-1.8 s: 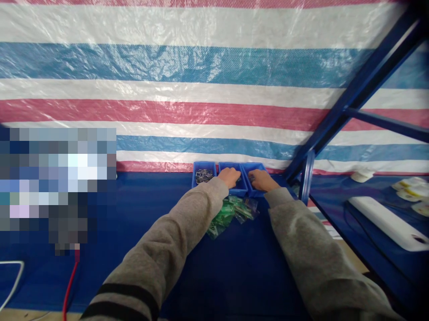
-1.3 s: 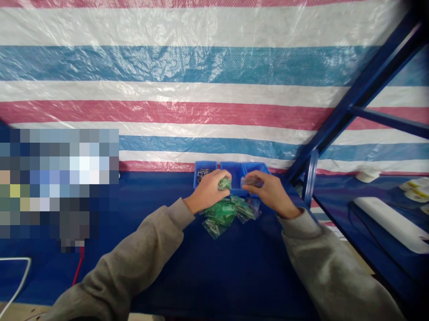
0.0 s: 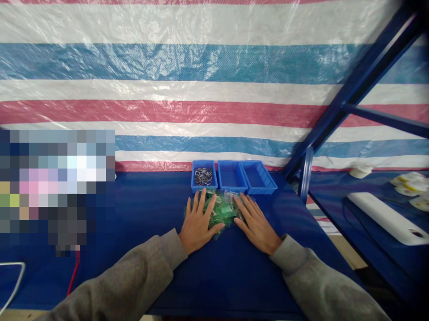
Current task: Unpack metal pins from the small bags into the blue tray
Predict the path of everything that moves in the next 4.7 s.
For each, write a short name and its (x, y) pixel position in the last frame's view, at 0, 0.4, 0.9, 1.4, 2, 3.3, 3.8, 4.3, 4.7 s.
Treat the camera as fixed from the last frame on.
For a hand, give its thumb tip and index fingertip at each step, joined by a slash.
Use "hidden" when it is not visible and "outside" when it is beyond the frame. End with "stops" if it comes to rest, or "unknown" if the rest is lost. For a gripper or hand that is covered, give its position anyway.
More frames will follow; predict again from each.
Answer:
blue plastic tray: (204, 176) (204, 176) (204, 176) (205, 175) (203, 171) (238, 184) (239, 186) (250, 179) (232, 168)
bunch of loose metal pins: (204, 176) (204, 176) (204, 176) (205, 176) (203, 171) (236, 198) (235, 207) (231, 203) (231, 203)
left hand: (224, 225)/(218, 197) (228, 228)/(222, 199) (211, 202)/(201, 184) (201, 191)/(203, 185) (201, 186)/(200, 184) unknown
right hand: (237, 220)/(236, 199) (238, 217)/(237, 197) (246, 197)/(248, 185) (243, 196)/(246, 184) (247, 189)/(247, 180) (245, 202)/(254, 180) (246, 206)/(251, 183) (254, 199)/(267, 177) (248, 180)/(251, 166)

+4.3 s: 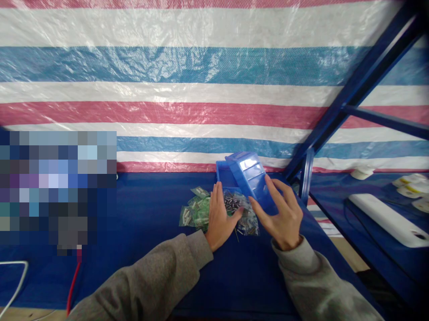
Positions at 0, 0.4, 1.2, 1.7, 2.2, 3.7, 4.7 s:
blue plastic tray: (251, 179) (233, 169) (209, 173) stops
pile of small green bags: (198, 210) (198, 210) (198, 210) (198, 210) (218, 220) (218, 226) (218, 226)
bunch of loose metal pins: (234, 203) (234, 203) (234, 203) (234, 203) (234, 203) (238, 211) (239, 213)
left hand: (243, 209)/(222, 184) (225, 185)/(224, 187) (199, 178)/(194, 178) (209, 199)/(209, 196) (213, 204)/(216, 197) (210, 195)/(212, 190) (211, 191)/(209, 181)
right hand: (254, 199)/(267, 177) (248, 180)/(252, 167) (236, 191)/(230, 187) (250, 192)/(245, 184) (247, 195)/(243, 187) (252, 190)/(249, 183) (249, 188)/(250, 182)

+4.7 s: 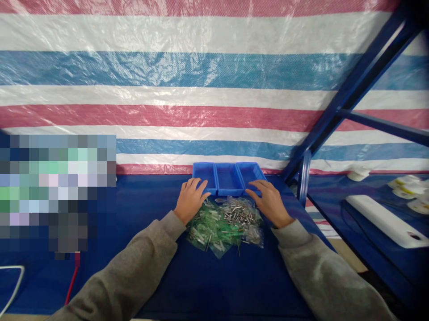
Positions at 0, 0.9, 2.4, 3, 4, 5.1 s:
pile of small green bags: (217, 228) (225, 227) (225, 218) stops
bunch of loose metal pins: (238, 215) (232, 215) (233, 207) (231, 209) (239, 210) (237, 211)
left hand: (210, 193)/(208, 183) (227, 247)/(220, 208) (226, 235)/(228, 211) (222, 233)/(215, 204) (226, 240)/(219, 206) (229, 239)/(218, 204)
right hand: (248, 190)/(248, 184) (237, 246)/(240, 206) (237, 234)/(235, 208) (235, 237)/(239, 205) (247, 257)/(244, 242) (251, 214)/(255, 198)

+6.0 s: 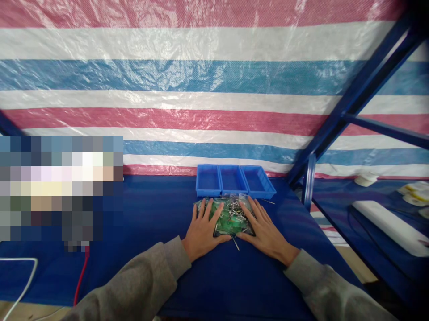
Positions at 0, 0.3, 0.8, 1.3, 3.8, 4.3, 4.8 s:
single metal pin: (236, 243) (236, 243) hidden hidden (225, 195) stops
left hand: (231, 240)/(223, 206) (234, 239)/(227, 206) (239, 244)/(240, 248) (228, 203)/(232, 197) (225, 198)/(226, 198) (222, 196)/(224, 196) (223, 196)/(225, 194)
right hand: (239, 233)/(241, 203) (262, 217)/(258, 202) (268, 205)/(267, 206) (250, 193)/(249, 193) unknown

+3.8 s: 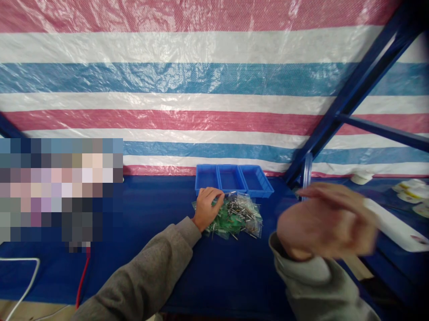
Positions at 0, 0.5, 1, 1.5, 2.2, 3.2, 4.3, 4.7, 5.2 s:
single metal pin: (224, 194) (225, 192) (226, 192) (224, 191) (224, 185) (225, 189) (227, 188) (224, 182) (221, 186)
left hand: (224, 197)/(225, 198) (221, 195)/(223, 196) (222, 196)/(223, 193) (220, 194)/(222, 194) (219, 187)/(221, 186) (223, 190)/(222, 192) (224, 191)/(222, 186) (222, 184)/(221, 185) (221, 190)/(220, 186)

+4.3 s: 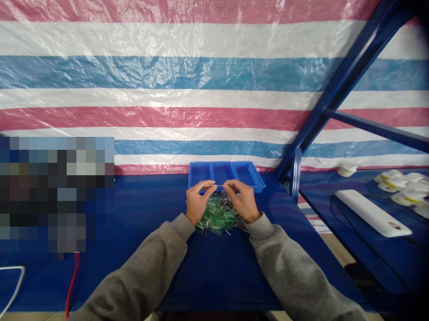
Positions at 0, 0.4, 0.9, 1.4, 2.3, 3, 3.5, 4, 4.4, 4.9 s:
right hand: (226, 187)/(223, 189) (232, 183)/(227, 182) (233, 183)/(227, 183) (230, 186)/(224, 184) (227, 186)/(225, 188) (233, 183)/(228, 182) (220, 193)/(219, 194) (226, 188)/(223, 191) (232, 184)/(227, 184) (227, 189)/(223, 187)

